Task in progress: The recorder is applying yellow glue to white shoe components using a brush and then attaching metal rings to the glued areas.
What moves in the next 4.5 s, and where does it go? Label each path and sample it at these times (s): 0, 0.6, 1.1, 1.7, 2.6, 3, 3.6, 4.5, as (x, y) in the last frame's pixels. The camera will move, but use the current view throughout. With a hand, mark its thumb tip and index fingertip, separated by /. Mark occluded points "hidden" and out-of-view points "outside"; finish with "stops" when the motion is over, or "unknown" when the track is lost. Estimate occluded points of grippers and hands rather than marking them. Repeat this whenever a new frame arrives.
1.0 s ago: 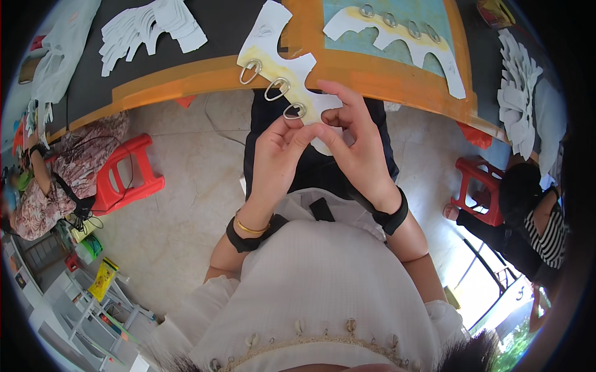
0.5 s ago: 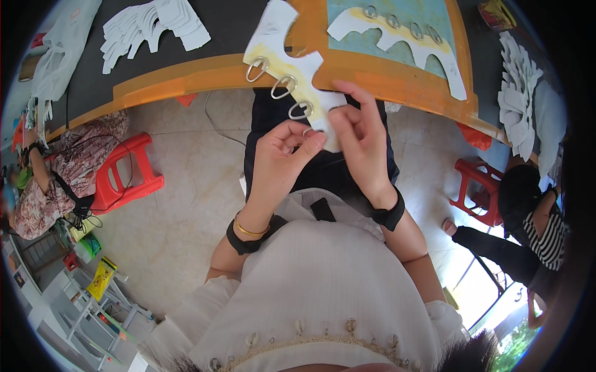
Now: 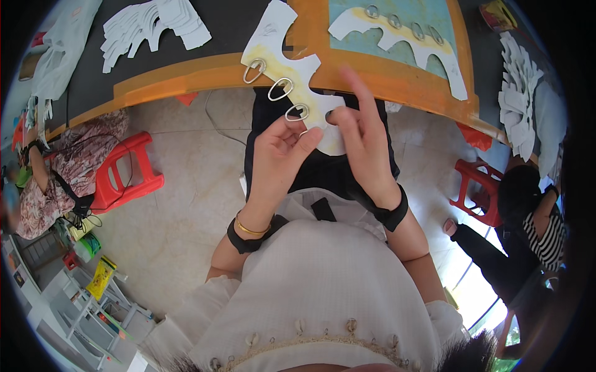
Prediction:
white shoe component with metal rings: (293, 76) (295, 77) (297, 74) (297, 72) (302, 68) (303, 69) (297, 65) (303, 71)
left hand: (316, 130)/(313, 123) (322, 126)/(324, 125) (319, 123)/(325, 120) (324, 121)/(328, 113) (324, 123)/(326, 117) (324, 136)/(325, 134) (296, 136)/(294, 131) (302, 135)/(301, 135)
right hand: (328, 123)/(347, 74) (343, 131)/(386, 81) (339, 134)/(365, 79) (341, 129)/(364, 82) (338, 124)/(364, 78) (339, 130)/(364, 78) (304, 131)/(333, 73) (317, 133)/(334, 74)

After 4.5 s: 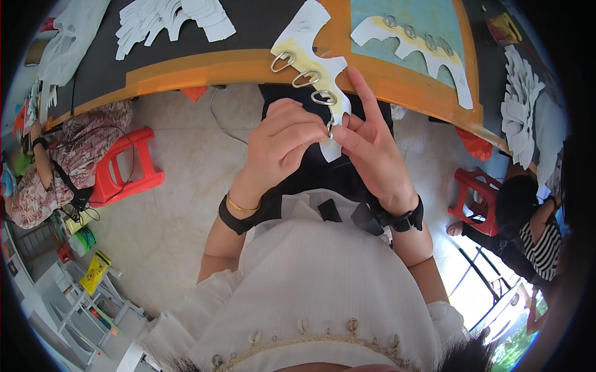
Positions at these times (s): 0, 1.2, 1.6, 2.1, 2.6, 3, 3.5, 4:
white shoe component with metal rings: (323, 73) (333, 87) (332, 95) (333, 93) (331, 93) (334, 91) (335, 89) (333, 83)
left hand: (319, 134)/(319, 134) (326, 137)/(332, 127) (329, 126)/(343, 112) (326, 124)/(337, 116) (314, 128)/(330, 122) (327, 126)/(337, 126) (326, 125)/(332, 123) (319, 118)/(328, 116)
right hand: (335, 132)/(351, 78) (349, 126)/(382, 78) (350, 127)/(380, 78) (356, 125)/(383, 75) (356, 126)/(390, 74) (375, 122)/(418, 81) (352, 130)/(383, 75) (354, 126)/(379, 83)

